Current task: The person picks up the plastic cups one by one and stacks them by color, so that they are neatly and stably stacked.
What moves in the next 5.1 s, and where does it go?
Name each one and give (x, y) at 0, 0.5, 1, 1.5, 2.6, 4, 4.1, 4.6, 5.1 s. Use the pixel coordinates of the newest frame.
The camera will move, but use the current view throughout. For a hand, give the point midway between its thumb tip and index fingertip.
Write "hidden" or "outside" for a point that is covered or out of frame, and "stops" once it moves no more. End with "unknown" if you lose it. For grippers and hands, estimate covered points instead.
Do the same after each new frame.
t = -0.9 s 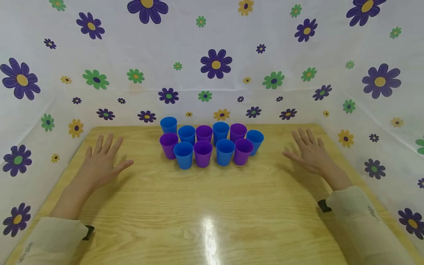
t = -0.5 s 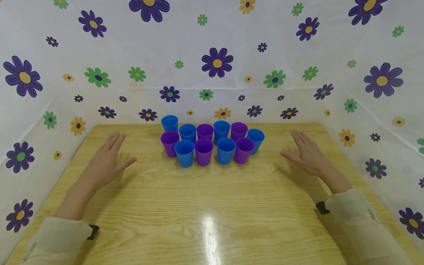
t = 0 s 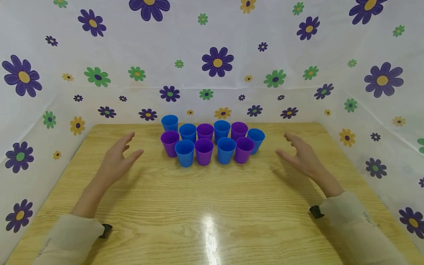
purple plastic cup: (170, 144) (170, 144) (170, 144) (170, 144) (170, 143) (156, 160) stops
purple plastic cup: (244, 150) (244, 150) (244, 150) (244, 150) (244, 150) (244, 152) (245, 152) (251, 153) (250, 157)
left hand: (143, 141) (157, 139) (164, 135) (167, 134) (172, 136) (160, 154) stops
right hand: (279, 142) (272, 143) (263, 146) (255, 147) (246, 146) (245, 147) (246, 147) (252, 146) (249, 152)

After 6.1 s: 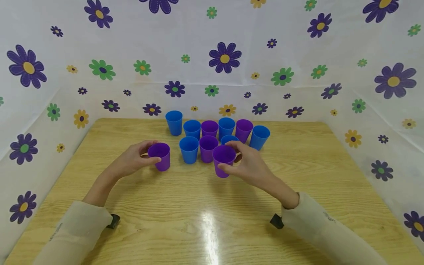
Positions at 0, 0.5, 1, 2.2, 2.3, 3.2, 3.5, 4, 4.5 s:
purple plastic cup: (160, 157) (160, 157) (160, 156) (161, 160) (161, 160) (167, 163) stops
purple plastic cup: (224, 160) (205, 157) (188, 151) (161, 134) (159, 135) (160, 143) (165, 150) stops
left hand: (163, 150) (163, 151) (164, 151) (164, 150) (164, 150) (167, 154) (169, 154) stops
right hand: (223, 156) (206, 153) (188, 146) (163, 128) (162, 129) (162, 138) (165, 140) (198, 136) (211, 142)

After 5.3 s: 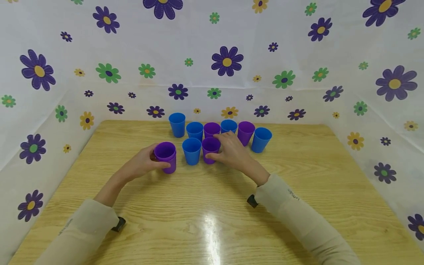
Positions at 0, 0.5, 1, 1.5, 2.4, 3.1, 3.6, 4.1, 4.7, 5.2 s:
purple plastic cup: (211, 150) (210, 150) (212, 149) (217, 153) (198, 159) (182, 154) (177, 144) (169, 136) (163, 134) (158, 137)
right hand: (211, 146) (211, 145) (212, 144) (216, 149) (198, 155) (185, 148) (180, 137) (174, 129) (166, 128) (162, 130)

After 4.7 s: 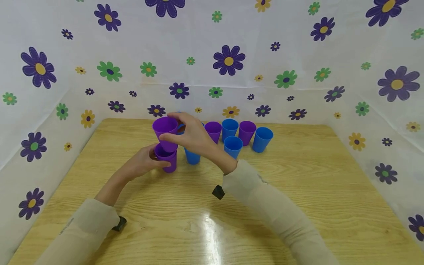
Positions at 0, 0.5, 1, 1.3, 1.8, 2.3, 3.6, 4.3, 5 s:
purple plastic cup: (166, 133) (162, 137) (162, 138) (162, 140) (165, 147) stops
right hand: (168, 127) (163, 129) (163, 132) (163, 134) (178, 130) (204, 123) (254, 119) (259, 122) (249, 126)

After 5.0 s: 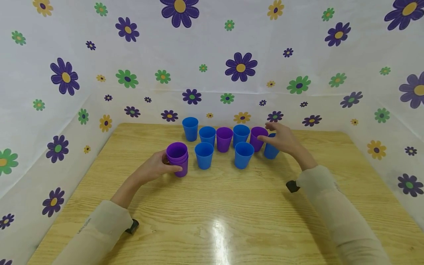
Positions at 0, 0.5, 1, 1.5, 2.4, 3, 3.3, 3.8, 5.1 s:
purple plastic cup: (258, 138) (258, 138) (258, 139) (259, 135) (266, 121) (267, 124) (262, 128) (250, 136) (220, 142)
right hand: (261, 132) (258, 133) (258, 134) (259, 130) (267, 116) (266, 118) (262, 123) (250, 131) (219, 136)

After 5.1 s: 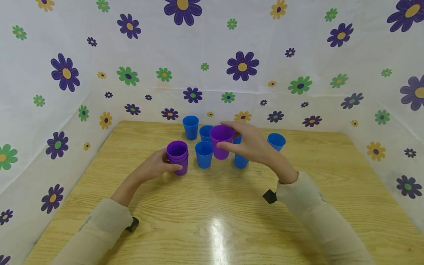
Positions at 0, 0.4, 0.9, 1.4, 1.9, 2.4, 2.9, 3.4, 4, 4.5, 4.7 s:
purple plastic cup: (222, 141) (211, 138) (196, 135) (183, 133) (173, 136) (175, 138) (177, 147) stops
right hand: (220, 135) (210, 132) (196, 128) (182, 126) (173, 129) (175, 132) (178, 138) (196, 130) (215, 125) (224, 124) (225, 125)

